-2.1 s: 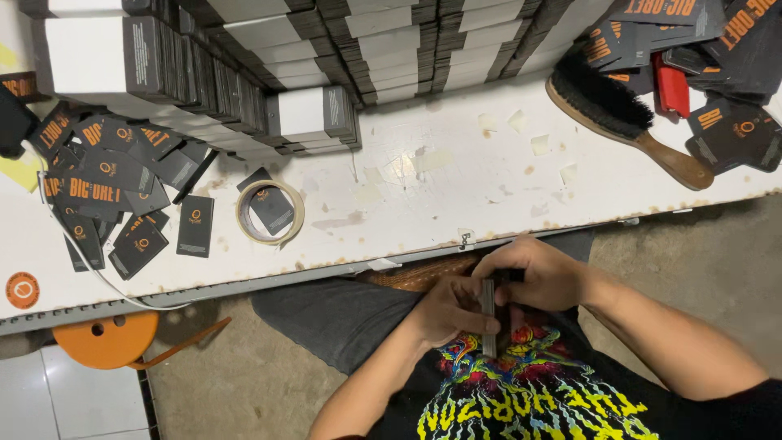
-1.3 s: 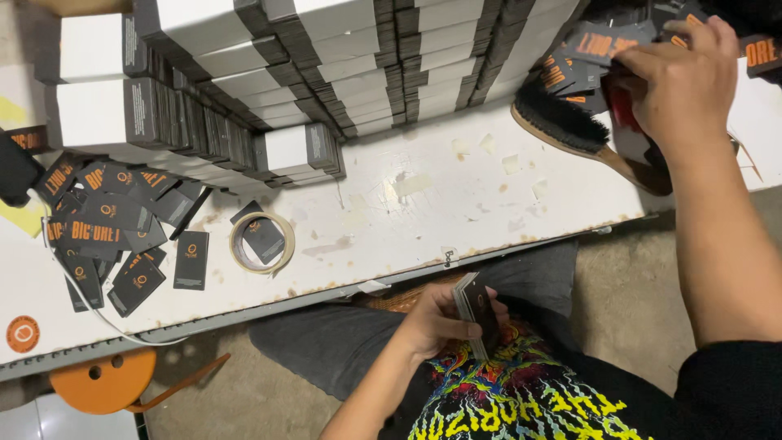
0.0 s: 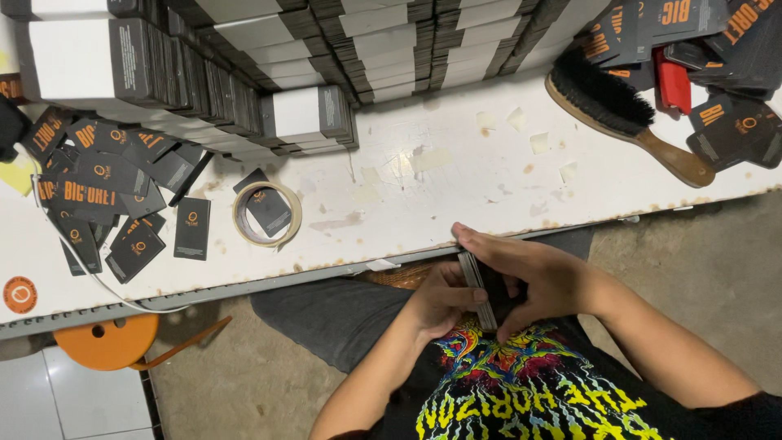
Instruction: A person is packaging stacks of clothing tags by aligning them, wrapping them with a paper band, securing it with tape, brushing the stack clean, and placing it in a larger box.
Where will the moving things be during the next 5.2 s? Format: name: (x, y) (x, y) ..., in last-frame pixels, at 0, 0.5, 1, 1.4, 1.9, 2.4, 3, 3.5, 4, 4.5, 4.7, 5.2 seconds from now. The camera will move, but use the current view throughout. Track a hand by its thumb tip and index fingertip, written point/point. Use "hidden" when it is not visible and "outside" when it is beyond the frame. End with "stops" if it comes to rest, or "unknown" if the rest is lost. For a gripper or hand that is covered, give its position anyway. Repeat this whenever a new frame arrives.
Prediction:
stack of black clothing tags: (481, 291) (487, 306) (481, 292) (478, 281) (479, 288) (467, 287) (475, 296) (486, 295) (477, 280) (465, 282) (466, 280) (482, 294)
black tag with orange print: (682, 16) (682, 16) (697, 2) (744, 35) hidden hidden hidden hidden hidden hidden hidden hidden
black tag with orange print: hidden hidden hidden hidden (702, 18) (702, 18) (702, 18) (699, 5) (712, 78) (482, 265) (474, 271) hidden
left hand: (494, 295)/(501, 274) (513, 313)/(517, 278) (499, 302)/(510, 278) (497, 292)/(503, 260) (499, 285)/(492, 272) (478, 289)/(482, 265) (487, 299)/(499, 271) (500, 307)/(515, 281) (497, 294)/(504, 259) (495, 285)/(490, 244) (488, 287)/(489, 246) (503, 289)/(505, 273)
right hand: (494, 344)/(458, 232) (489, 350)/(458, 261) (677, 11)/outside outside (481, 273)/(469, 243) (483, 355)/(456, 265) (491, 335)/(454, 250) (667, 19)/outside (723, 100)/(772, 55) (495, 281)/(483, 261) (491, 285)/(474, 272) (496, 332)/(490, 286)

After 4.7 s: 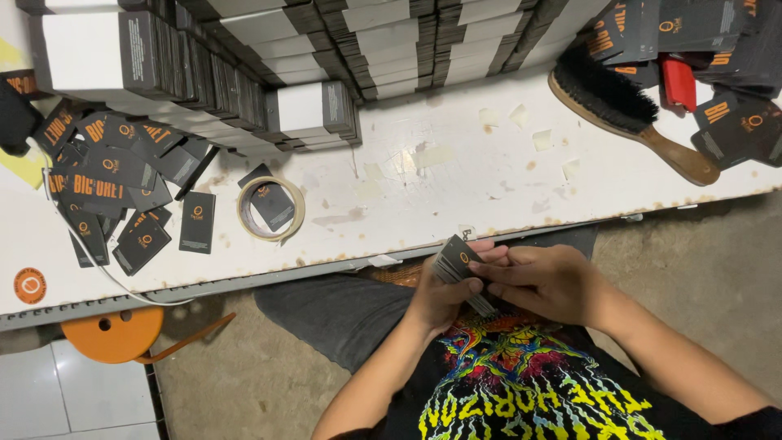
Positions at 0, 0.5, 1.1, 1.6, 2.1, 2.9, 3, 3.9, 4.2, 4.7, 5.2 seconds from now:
stack of black clothing tags: (463, 276) (479, 290) (477, 291) (469, 290) (454, 274) (475, 287) (476, 291) (478, 283) (477, 281) (473, 276) (470, 275)
black tag with orange print: (693, 24) (693, 24) (693, 24) (696, 31) (500, 240) hidden hidden hidden hidden hidden hidden
black tag with orange print: hidden hidden hidden hidden (695, 31) (695, 31) (695, 31) (695, 31) (694, 37) (713, 79) (676, 92)
left hand: (485, 284)/(487, 244) (500, 286)/(503, 270) (512, 299)/(513, 275) (493, 305)/(506, 279) (477, 284)/(478, 241) (501, 292)/(507, 268) (503, 299)/(507, 275) (489, 284)/(501, 265) (488, 284)/(501, 264) (484, 280)/(496, 256) (480, 279)/(492, 253)
right hand: (488, 281)/(471, 268) (493, 329)/(487, 283) (489, 330)/(491, 290) (695, 28)/(739, 23) (525, 254)/(522, 221) (469, 323)/(485, 285) (467, 323)/(486, 289) (705, 57)/(725, 18) (690, 82)/(707, 56) (703, 120)/(722, 93) (693, 123)/(695, 113)

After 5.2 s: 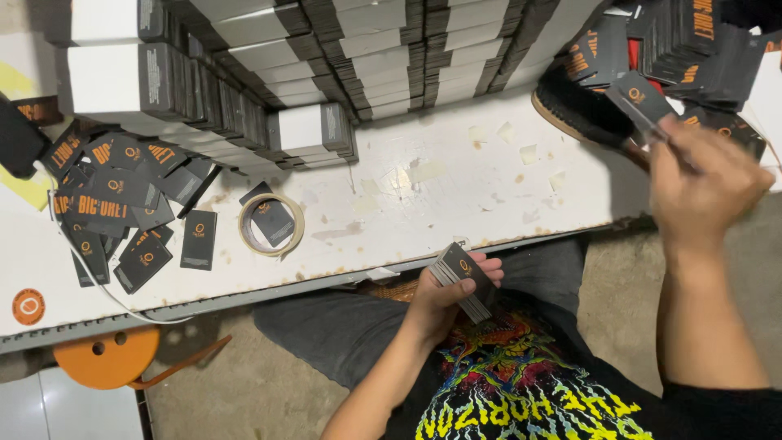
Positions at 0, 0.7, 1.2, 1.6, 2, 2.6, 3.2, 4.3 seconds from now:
stack of black clothing tags: (464, 281) (466, 288) (475, 301) (470, 295) (472, 293) (461, 284) (480, 296) (462, 281)
black tag with orange print: (643, 104) (470, 276) hidden hidden hidden hidden hidden hidden
black tag with orange print: hidden (640, 102) (640, 102) (643, 100) (641, 101) (471, 271) hidden hidden
left hand: (474, 284)/(484, 260) (486, 294)/(485, 259) (506, 314)/(501, 288) (480, 306)/(492, 274) (480, 305)/(492, 272) (487, 294)/(481, 258) (501, 299)/(500, 270) (461, 283)/(486, 261)
right hand: (664, 133)/(664, 123) (488, 319)/(482, 289) (509, 364)/(500, 296) (668, 111)/(682, 104) (646, 121)/(668, 109) (496, 283)/(481, 266) (487, 327)/(500, 292) (630, 113)/(641, 106)

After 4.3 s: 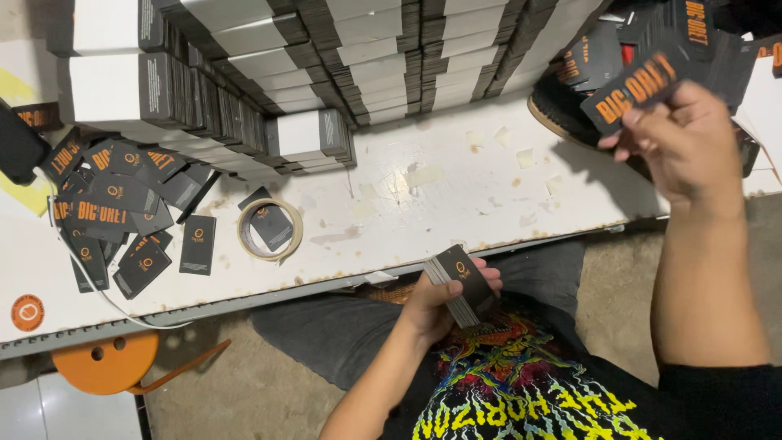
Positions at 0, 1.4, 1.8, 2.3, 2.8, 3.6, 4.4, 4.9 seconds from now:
stack of black clothing tags: (461, 285) (467, 293) (442, 247) (449, 231) (441, 233) (458, 226) (461, 232) (454, 228)
left hand: (460, 286)/(484, 264) (484, 294)/(483, 268) (459, 241)/(443, 220) (460, 249)/(435, 217) (443, 249)/(431, 225) (440, 198)/(448, 218) (483, 244)/(457, 215) (460, 238)/(449, 216)
right hand: (624, 118)/(635, 111) (475, 324)/(488, 292) (452, 266)/(451, 238) (460, 232)/(448, 212) (460, 226)/(452, 211) (451, 240)/(458, 190) (467, 242)/(468, 216) (582, 175)/(622, 147)

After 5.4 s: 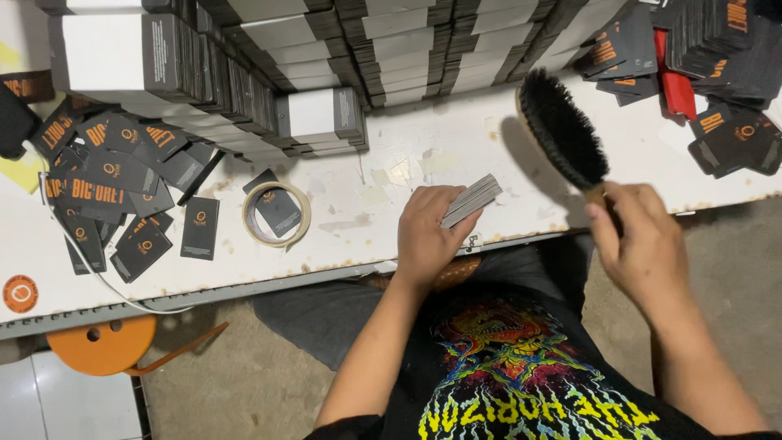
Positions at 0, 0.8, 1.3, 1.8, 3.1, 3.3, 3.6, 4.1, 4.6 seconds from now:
stack of black clothing tags: (469, 202) (463, 208) (460, 213) (469, 207) (455, 218) (456, 220) (455, 224) (465, 214) (468, 214)
wooden brush with black bristles: (577, 156) (508, 195) (494, 207) (559, 163) (492, 215) (495, 212) (489, 214) (634, 137) (628, 138)
left hand: (478, 211)/(464, 192) (482, 213)/(462, 193) (476, 218)/(458, 198) (478, 217)/(462, 198) (477, 222)/(458, 209) (475, 221)/(456, 206) (472, 220)/(454, 211) (475, 221)/(456, 203) (476, 222)/(459, 203)
right hand: (596, 210)/(604, 188) (540, 250)/(543, 221) (522, 257)/(524, 228) (571, 235)/(569, 212) (525, 268)/(524, 235) (527, 267)/(524, 235) (518, 271)/(520, 240) (638, 199)/(657, 168) (497, 214)/(494, 171)

